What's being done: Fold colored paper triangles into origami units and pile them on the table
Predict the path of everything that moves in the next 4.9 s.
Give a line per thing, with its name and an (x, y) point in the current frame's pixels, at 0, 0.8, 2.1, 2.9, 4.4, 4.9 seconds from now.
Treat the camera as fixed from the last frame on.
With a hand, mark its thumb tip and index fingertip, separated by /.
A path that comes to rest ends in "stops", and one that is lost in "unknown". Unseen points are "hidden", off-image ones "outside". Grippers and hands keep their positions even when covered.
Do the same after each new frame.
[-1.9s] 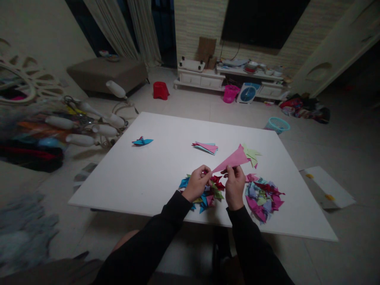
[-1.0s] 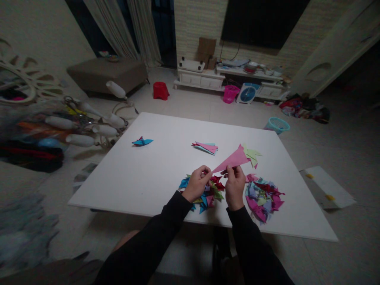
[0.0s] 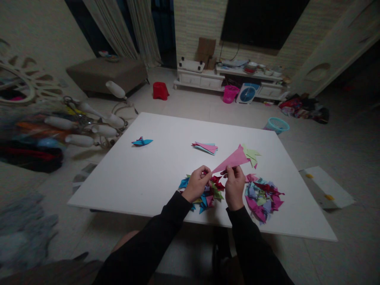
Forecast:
pink folded paper triangle: (235, 160) (235, 160) (226, 161) (207, 169) (206, 147) (206, 147)
blue origami piece: (142, 142) (142, 142) (142, 142) (142, 142) (126, 143) (203, 172)
left hand: (214, 173)/(211, 176) (214, 172)/(211, 176) (213, 169)/(210, 170) (195, 166)/(193, 165) (159, 152)/(158, 147) (184, 163)/(186, 162)
right hand: (229, 165)/(227, 171) (229, 165)/(227, 171) (226, 164)/(226, 168) (211, 172)/(207, 171) (130, 147)/(133, 140) (206, 173)/(210, 174)

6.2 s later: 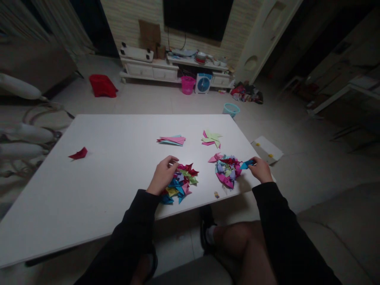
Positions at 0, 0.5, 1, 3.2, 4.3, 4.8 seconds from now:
blue origami piece: (247, 165) (244, 175) stops
dark red origami piece: (79, 154) (79, 154) (79, 154) (128, 163) hidden (154, 174)
left hand: (180, 163)/(180, 162) (179, 163)/(179, 161) (146, 170)/(147, 167) (128, 174)/(132, 172) (168, 182)/(176, 181) (156, 180)/(158, 171)
right hand: (250, 166)/(248, 163) (248, 176)/(246, 171) (192, 178)/(186, 171) (172, 177)/(170, 178) (185, 176)/(183, 176) (189, 182)/(185, 171)

